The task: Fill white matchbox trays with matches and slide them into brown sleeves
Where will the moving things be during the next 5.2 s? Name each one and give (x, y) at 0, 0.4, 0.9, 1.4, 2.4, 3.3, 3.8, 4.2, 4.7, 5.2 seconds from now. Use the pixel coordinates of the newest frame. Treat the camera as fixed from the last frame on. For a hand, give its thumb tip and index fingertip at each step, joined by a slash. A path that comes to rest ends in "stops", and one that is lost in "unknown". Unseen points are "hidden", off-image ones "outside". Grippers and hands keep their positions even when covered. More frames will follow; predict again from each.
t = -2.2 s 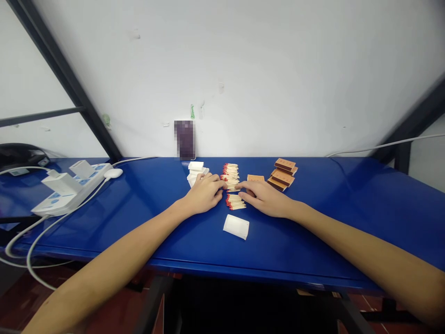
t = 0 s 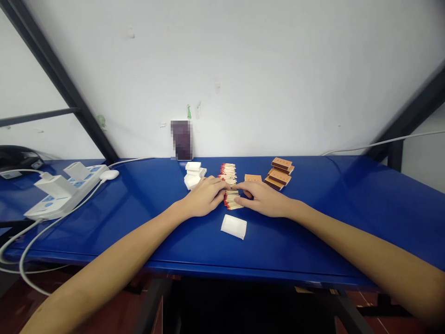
white matchbox tray: (234, 226) (234, 226) (234, 226) (234, 226) (234, 226) (234, 226) (234, 226) (234, 226) (239, 219) (234, 210)
left hand: (225, 192)/(231, 193) (230, 193)/(233, 193) (234, 207)/(235, 195) (229, 201)/(231, 198) (228, 200)/(227, 198) (227, 201)/(231, 195) (228, 201)/(231, 195) (229, 199)/(231, 193) (236, 216)/(224, 213) (221, 209)/(213, 212)
right hand: (235, 198)/(228, 189) (234, 207)/(231, 195) (236, 202)/(236, 198) (235, 201)/(232, 196) (236, 201)/(230, 200) (234, 200)/(232, 203) (233, 200)/(231, 202) (233, 199)/(231, 202) stops

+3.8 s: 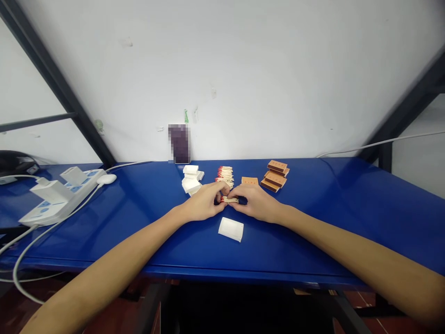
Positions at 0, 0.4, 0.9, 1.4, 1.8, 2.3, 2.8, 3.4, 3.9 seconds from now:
white matchbox tray: (231, 229) (231, 229) (237, 221) (231, 213) (230, 215) (228, 215) (230, 210) stops
left hand: (225, 204)/(228, 198) (227, 202)/(228, 196) (234, 219)/(222, 216) (219, 212)/(211, 215) (220, 210)/(211, 211) (229, 221)/(236, 192) (232, 219)/(235, 191) stops
right hand: (230, 203)/(229, 205) (231, 202)/(229, 204) (232, 201)/(230, 203) (232, 200)/(231, 202) (233, 199)/(230, 201) (235, 198)/(229, 199) (232, 198)/(229, 199) (232, 194)/(232, 195) (234, 200)/(231, 202)

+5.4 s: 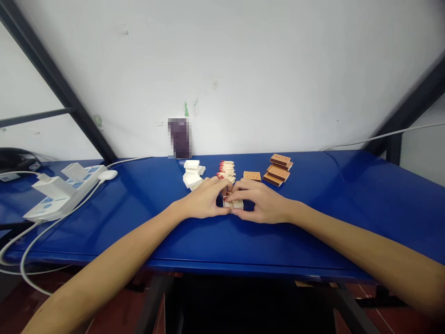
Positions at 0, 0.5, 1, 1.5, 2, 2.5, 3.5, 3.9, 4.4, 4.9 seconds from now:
left hand: (234, 210)/(230, 198) (237, 213)/(233, 196) (236, 213)/(235, 200) (237, 214)/(234, 201) (238, 219)/(228, 208) (239, 208)/(231, 207) (234, 205)/(232, 200) (235, 221)/(220, 200) (236, 219)/(222, 202) (237, 218)/(221, 204)
right hand: (235, 210)/(228, 207) (244, 199)/(232, 202) (245, 199)/(241, 201) (245, 195)/(239, 203) (242, 193)/(231, 193) (242, 201)/(231, 198) (239, 191)/(231, 193) (237, 190)/(232, 192) (234, 203)/(229, 204) (238, 202)/(231, 204)

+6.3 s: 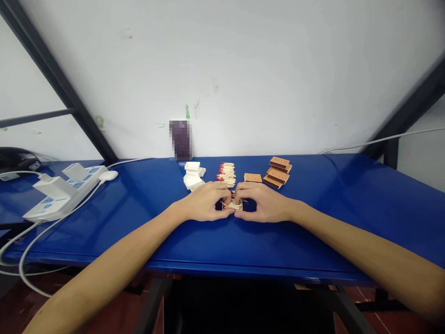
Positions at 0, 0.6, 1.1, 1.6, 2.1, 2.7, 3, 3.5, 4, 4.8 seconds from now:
left hand: (233, 211)/(225, 208) (223, 206)/(227, 206) (232, 204)/(231, 206) (233, 206)/(231, 209) (231, 224)/(232, 213) (233, 214)/(228, 203) (232, 210)/(227, 202) (219, 210)/(227, 206) (226, 212)/(229, 209) (228, 205)/(229, 201)
right hand: (236, 214)/(241, 210) (239, 203)/(240, 209) (234, 202)/(241, 208) (241, 194)/(230, 193) (242, 195)/(232, 196) (238, 191)/(234, 195) (234, 198)/(227, 198) (237, 196)/(233, 200) (241, 195)/(232, 198) (242, 195)/(234, 199)

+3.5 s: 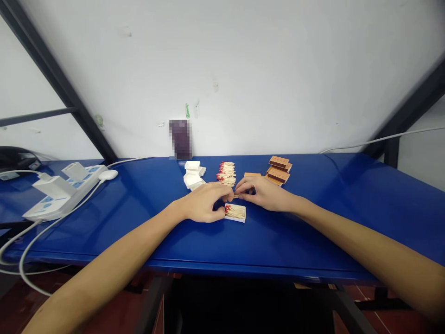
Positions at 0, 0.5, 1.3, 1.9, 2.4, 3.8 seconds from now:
left hand: (219, 209)/(227, 205) (226, 211)/(229, 208) (228, 204)/(229, 201) (231, 209)/(232, 202) (230, 217)/(223, 204) (233, 215)/(229, 198)

